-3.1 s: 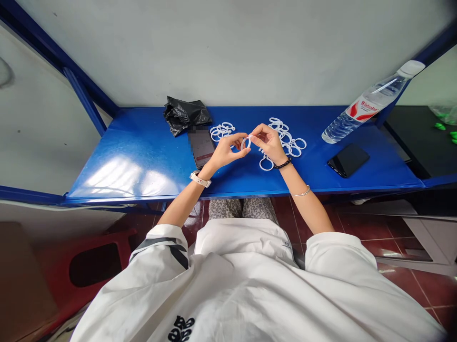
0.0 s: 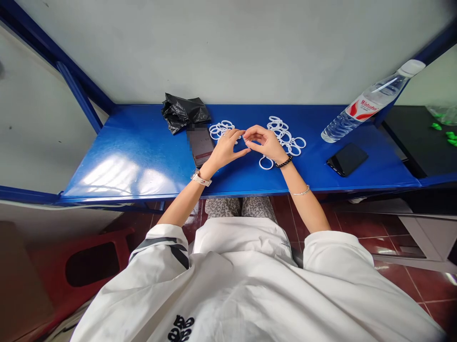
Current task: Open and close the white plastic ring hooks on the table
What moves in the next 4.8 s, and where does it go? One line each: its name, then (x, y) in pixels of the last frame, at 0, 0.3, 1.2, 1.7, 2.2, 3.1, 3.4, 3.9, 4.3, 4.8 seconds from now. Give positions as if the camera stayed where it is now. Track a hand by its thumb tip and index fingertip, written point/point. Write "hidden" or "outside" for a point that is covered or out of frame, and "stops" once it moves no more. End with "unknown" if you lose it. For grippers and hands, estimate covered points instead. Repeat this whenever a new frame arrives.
left hand: (248, 149)/(247, 134) (247, 148)/(247, 132) (248, 141)/(246, 133) (251, 141)/(246, 137) (251, 144)/(245, 141) (251, 146)/(246, 141) (251, 145)/(246, 143) (248, 146)/(245, 140) (245, 143)/(243, 131) (244, 146)/(242, 148)
right hand: (244, 143)/(244, 139) (243, 143)/(244, 137) (247, 135)/(245, 132) (247, 134)/(247, 134) (247, 136)/(249, 137) (245, 137)/(251, 139) (245, 137)/(251, 140) (245, 136)/(250, 141) (245, 135)/(249, 140) (248, 140)/(249, 143)

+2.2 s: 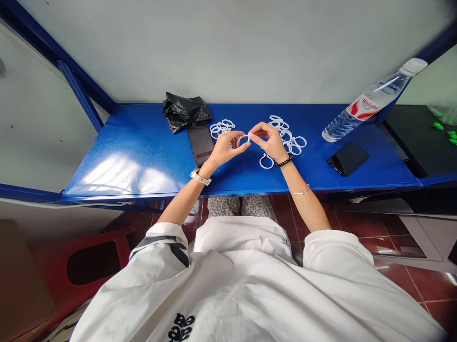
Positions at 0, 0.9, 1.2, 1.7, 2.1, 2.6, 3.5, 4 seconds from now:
white plastic ring hook: (243, 142) (244, 142) (243, 142) (242, 142) (241, 138) (241, 141) (233, 138) hidden
left hand: (251, 143)/(245, 140) (251, 145)/(246, 141) (251, 145)/(246, 142) (248, 145)/(245, 139) (245, 142)/(243, 130) (244, 145)/(242, 147) (230, 133)/(230, 134) (243, 141)/(246, 135)
right hand: (247, 135)/(249, 136) (246, 136)/(251, 139) (245, 136)/(251, 139) (245, 136)/(250, 140) (246, 134)/(249, 139) (248, 139)/(249, 143) (263, 143)/(260, 142) (257, 133)/(252, 132)

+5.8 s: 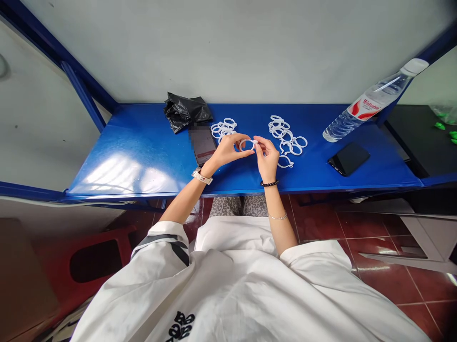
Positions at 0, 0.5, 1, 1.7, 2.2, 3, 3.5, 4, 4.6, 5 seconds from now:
white plastic ring hook: (247, 145) (242, 137) (240, 138) (241, 138) (240, 142) (240, 140) (234, 137) hidden hidden hidden
white plastic ring hook: (267, 162) (267, 162) (267, 162) (267, 162) (267, 162) (267, 162) (267, 162) (267, 162) (252, 146) (248, 144)
left hand: (253, 151)/(250, 142) (249, 142)/(243, 126) (247, 143)/(243, 132) (249, 143)/(244, 132) (248, 146)/(240, 139) (247, 145)/(242, 137) (236, 138)/(233, 128) (233, 135)/(233, 125) (251, 145)/(249, 138) (253, 151)/(249, 144)
right hand: (255, 141)/(251, 138) (246, 134)/(246, 133) (244, 137)/(245, 137) (244, 136)/(248, 138) (243, 139)/(247, 141) (243, 137)/(247, 140) (254, 138)/(263, 143) (259, 154)/(266, 153) (248, 133)/(248, 139) (248, 131)/(247, 135)

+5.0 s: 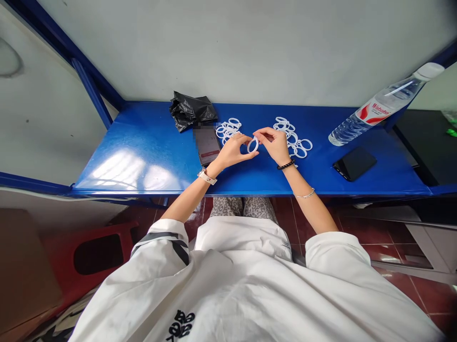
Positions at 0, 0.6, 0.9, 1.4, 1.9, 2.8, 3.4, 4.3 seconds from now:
white plastic ring hook: (253, 145) (249, 141) (247, 141) (247, 142) (247, 139) (246, 141) (238, 141) (241, 146)
left hand: (258, 153)/(253, 145) (253, 148)/(253, 134) (254, 146)/(253, 135) (254, 146)/(252, 137) (257, 143)/(252, 133) (251, 145)/(248, 137) (239, 141)/(239, 130) (241, 138)/(245, 137)
right hand: (253, 132)/(252, 136) (253, 132)/(250, 133) (251, 134)/(250, 136) (251, 134)/(252, 137) (252, 134)/(250, 133) (248, 138)/(251, 140) (275, 131)/(276, 132) (283, 118)/(280, 124)

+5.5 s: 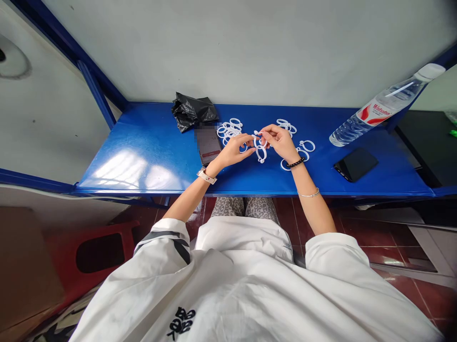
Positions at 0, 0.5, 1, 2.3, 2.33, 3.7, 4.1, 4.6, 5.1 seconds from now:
white plastic ring hook: (261, 153) (250, 141) (247, 139) (243, 135) (243, 135) (247, 142) (248, 141) (248, 141) (247, 145)
white plastic ring hook: (261, 141) (264, 142) (258, 144) (273, 144) (273, 144) hidden hidden hidden hidden
left hand: (255, 149)/(258, 145) (252, 134)/(245, 141) (244, 135)/(238, 142) (239, 132)/(235, 138) (240, 132)/(236, 138) (255, 150)/(254, 137) (256, 147)/(251, 138) (258, 145)/(251, 143) (261, 151)/(249, 145)
right hand: (261, 132)/(258, 135) (262, 131)/(259, 135) (256, 135)/(256, 141) (277, 137)/(276, 141) (278, 136)/(277, 141) (254, 141)/(250, 143) (254, 137)/(251, 141) (256, 136)/(256, 140) (256, 142)/(258, 145)

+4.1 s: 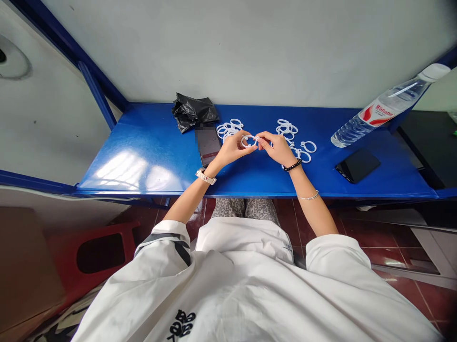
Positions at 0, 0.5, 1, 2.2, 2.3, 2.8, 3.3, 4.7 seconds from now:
white plastic ring hook: (249, 142) (249, 142) (248, 146) (246, 147) (247, 145) (238, 136) (240, 136) hidden
white plastic ring hook: hidden hidden hidden hidden hidden (277, 144) (277, 144) (247, 144)
left hand: (257, 147)/(252, 139) (259, 146)/(252, 143) (262, 152)/(250, 146) (262, 152)/(246, 146) (262, 152)/(245, 146) (246, 139)/(240, 131) (241, 142)/(240, 127) (251, 141)/(249, 143)
right hand: (255, 138)/(252, 141) (257, 137)/(257, 141) (258, 143)/(259, 145) (255, 144)/(258, 146) (255, 144)/(257, 146) (277, 124)/(275, 131) (272, 138)/(274, 141) (251, 147)/(255, 148)

